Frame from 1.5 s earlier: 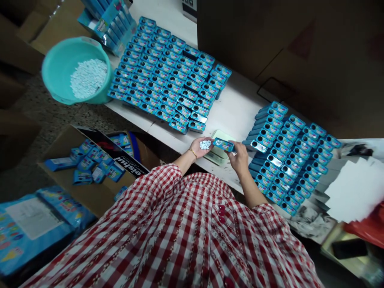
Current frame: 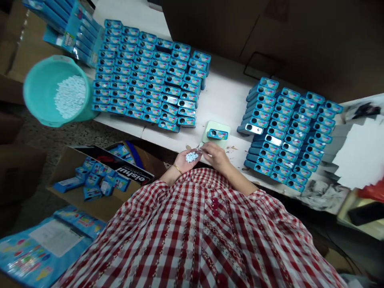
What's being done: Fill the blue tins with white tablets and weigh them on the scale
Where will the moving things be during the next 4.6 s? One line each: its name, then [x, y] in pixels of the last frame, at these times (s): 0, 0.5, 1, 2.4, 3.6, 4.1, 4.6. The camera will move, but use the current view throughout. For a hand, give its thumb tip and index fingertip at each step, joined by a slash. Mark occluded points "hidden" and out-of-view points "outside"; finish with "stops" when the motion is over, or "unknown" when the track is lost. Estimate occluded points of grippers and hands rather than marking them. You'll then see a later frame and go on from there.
blue tin: [253, 129] [253, 129] [253, 129] [257, 115] [222, 136] stops
handful of white tablets: [191, 157] [189, 155] [187, 156] [167, 154] [183, 157] stops
left hand: [191, 150]/[194, 149] [189, 149]/[191, 147] [187, 150]/[190, 148] [168, 149]/[170, 147] [183, 151]/[186, 149] stops
right hand: [202, 151]/[198, 149] [219, 133]/[216, 132] [234, 141]/[233, 140] [254, 111]/[254, 106] [241, 146]/[240, 143] [238, 142]/[235, 139] [234, 140]/[232, 136]

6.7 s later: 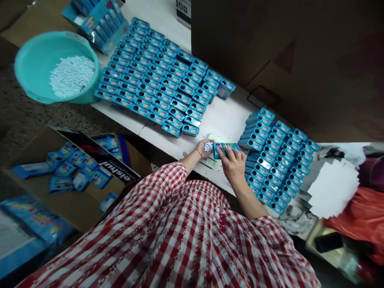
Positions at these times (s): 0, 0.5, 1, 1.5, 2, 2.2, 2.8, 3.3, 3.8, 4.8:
handful of white tablets: hidden [210, 146] [210, 145] [189, 153] [185, 166] [192, 168] [199, 166] [199, 157] [192, 160] [205, 160]
right hand: [223, 157]/[218, 148] [222, 158]/[216, 149] [228, 156]/[229, 147] [228, 153]/[229, 145] [237, 154]/[234, 151] [226, 174]/[222, 170] [200, 174]/[195, 171] [214, 157]/[210, 154] [223, 155]/[218, 151] [214, 158]/[212, 155]

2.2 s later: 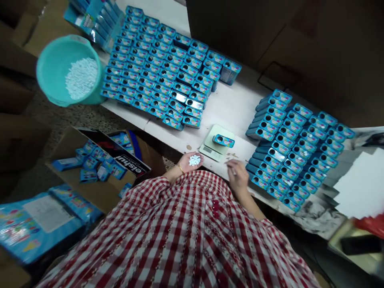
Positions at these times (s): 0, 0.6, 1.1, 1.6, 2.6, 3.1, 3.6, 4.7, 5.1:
handful of white tablets: [194, 161] [201, 159] [201, 150] [193, 153] [206, 153] [190, 148] [177, 146] [160, 149] [181, 150]
left hand: [196, 153]/[198, 154] [205, 153]/[210, 154] [202, 144]/[204, 144] [194, 147]/[197, 148] [209, 145]/[213, 147] [192, 141]/[195, 141] [177, 140]/[179, 139] [161, 144]/[162, 141] [182, 144]/[184, 143]
right hand: [229, 167]/[224, 162] [202, 167]/[197, 164] [215, 149]/[211, 146] [224, 147]/[219, 143] [215, 150]/[214, 147] [235, 143]/[234, 137] [232, 148]/[238, 138] [246, 100]/[246, 90] [259, 139]/[258, 136]

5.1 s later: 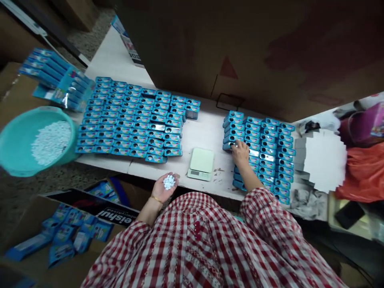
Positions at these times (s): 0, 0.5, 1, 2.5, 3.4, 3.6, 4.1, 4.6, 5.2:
blue tin: [235, 145] [203, 164] [204, 164] [204, 164] [204, 164] [203, 160] [191, 116] stops
blue tin: [236, 138] [236, 138] [236, 138] [236, 138] [236, 138] [236, 138] [236, 138] [230, 146] [189, 122]
handful of white tablets: [169, 182] [173, 188] [170, 186] [183, 176] [180, 191] [175, 190] [157, 190] [171, 185] [174, 187]
left hand: [168, 176]/[170, 174] [172, 181]/[174, 179] [170, 179]/[172, 177] [182, 170]/[185, 167] [179, 184]/[182, 182] [173, 183]/[176, 181] [156, 184]/[157, 181] [171, 179]/[173, 176] [172, 180]/[175, 177]
right hand: [233, 151]/[231, 148] [203, 167]/[201, 164] [221, 167]/[220, 160] [204, 164]/[201, 162] [201, 177]/[199, 169] [208, 161]/[206, 154] [205, 123]/[202, 117] [228, 149]/[226, 147] [224, 164]/[221, 162]

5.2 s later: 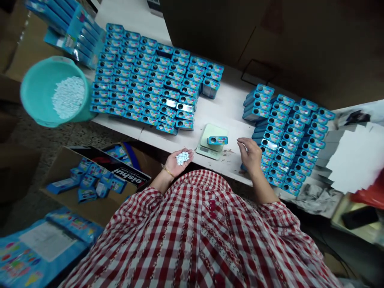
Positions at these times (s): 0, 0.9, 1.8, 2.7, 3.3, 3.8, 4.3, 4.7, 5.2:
handful of white tablets: [182, 158] [187, 163] [165, 161] [183, 161] [180, 159] [189, 158] [187, 163] [195, 151] [187, 162]
left hand: [182, 152]/[185, 150] [186, 156]/[190, 155] [166, 155]/[167, 152] [183, 155]/[186, 153] [179, 153]/[183, 151] [189, 150]/[192, 149] [191, 156]/[194, 154] [195, 145]/[198, 143] [191, 155]/[195, 152]
right hand: [240, 143]/[236, 141] [225, 149]/[228, 140] [235, 107]/[235, 99] [239, 137]/[239, 131] [227, 147]/[230, 137] [200, 161]/[196, 154] [192, 165]/[187, 167] [211, 144]/[207, 143] [193, 166]/[188, 161]

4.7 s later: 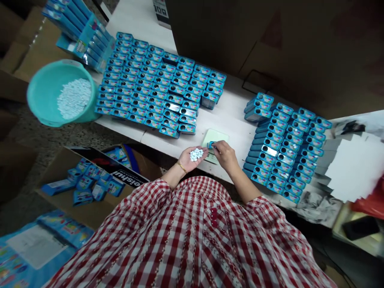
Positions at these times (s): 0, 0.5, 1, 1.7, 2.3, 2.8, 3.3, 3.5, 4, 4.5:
handful of white tablets: [196, 154] [188, 166] [190, 166] [191, 160] [153, 147] [157, 168] [181, 166] [186, 166] [190, 169] [189, 170]
left hand: [196, 148]/[200, 147] [193, 158]/[197, 156] [192, 159]/[196, 157] [191, 153]/[194, 152] [154, 143]/[155, 140] [157, 163]/[158, 160] [182, 161]/[185, 158] [187, 160]/[192, 158] [194, 161]/[200, 159] [194, 163]/[198, 161]
right hand: [212, 148]/[209, 147] [194, 169]/[190, 165] [197, 167]/[193, 166] [217, 148]/[212, 145] [182, 162]/[178, 160] [176, 155]/[174, 156] [216, 150]/[212, 146] [209, 158]/[204, 152] [196, 170]/[192, 166] [195, 171]/[192, 171]

